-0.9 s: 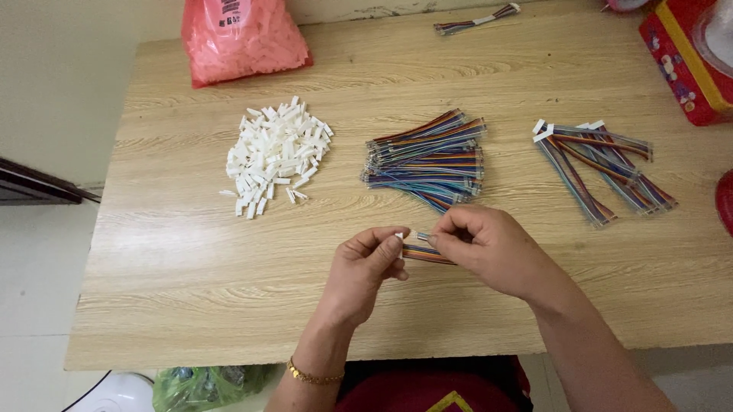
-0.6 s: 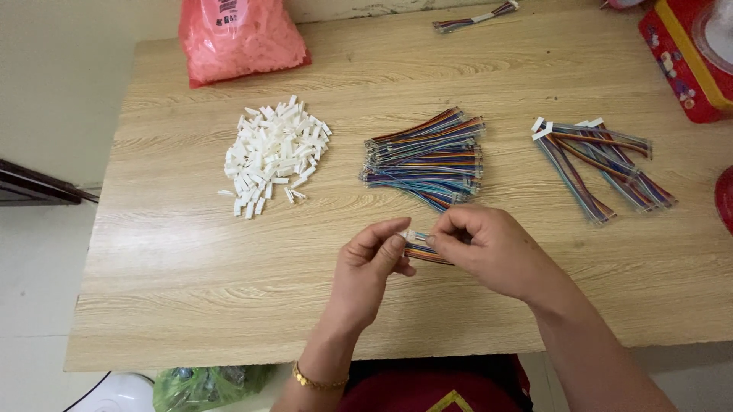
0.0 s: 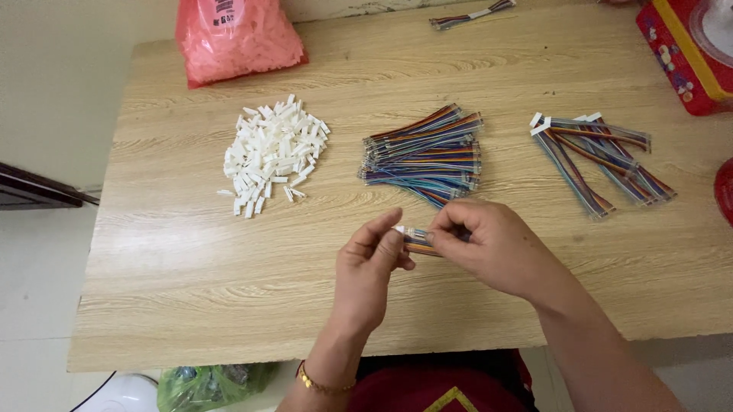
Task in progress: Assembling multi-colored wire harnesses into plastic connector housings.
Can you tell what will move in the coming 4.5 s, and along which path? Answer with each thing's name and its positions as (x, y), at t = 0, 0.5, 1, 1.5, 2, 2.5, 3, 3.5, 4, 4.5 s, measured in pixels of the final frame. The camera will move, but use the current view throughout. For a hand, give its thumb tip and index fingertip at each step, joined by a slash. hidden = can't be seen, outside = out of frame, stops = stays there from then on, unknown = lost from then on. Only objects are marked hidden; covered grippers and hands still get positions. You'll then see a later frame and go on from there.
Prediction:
multi-colored ribbon wire harness: (460, 241) (463, 244) (472, 247) (470, 245) (474, 249) (476, 250) (475, 250) (478, 248) stops
left hand: (397, 235)/(404, 219) (386, 231)/(401, 222) (388, 230)/(401, 220) (391, 230)/(401, 219) (390, 231)/(409, 228) (391, 230)/(408, 239) (396, 233)/(411, 230) (405, 238)/(415, 233) (406, 239)/(418, 237) (409, 239)/(418, 241)

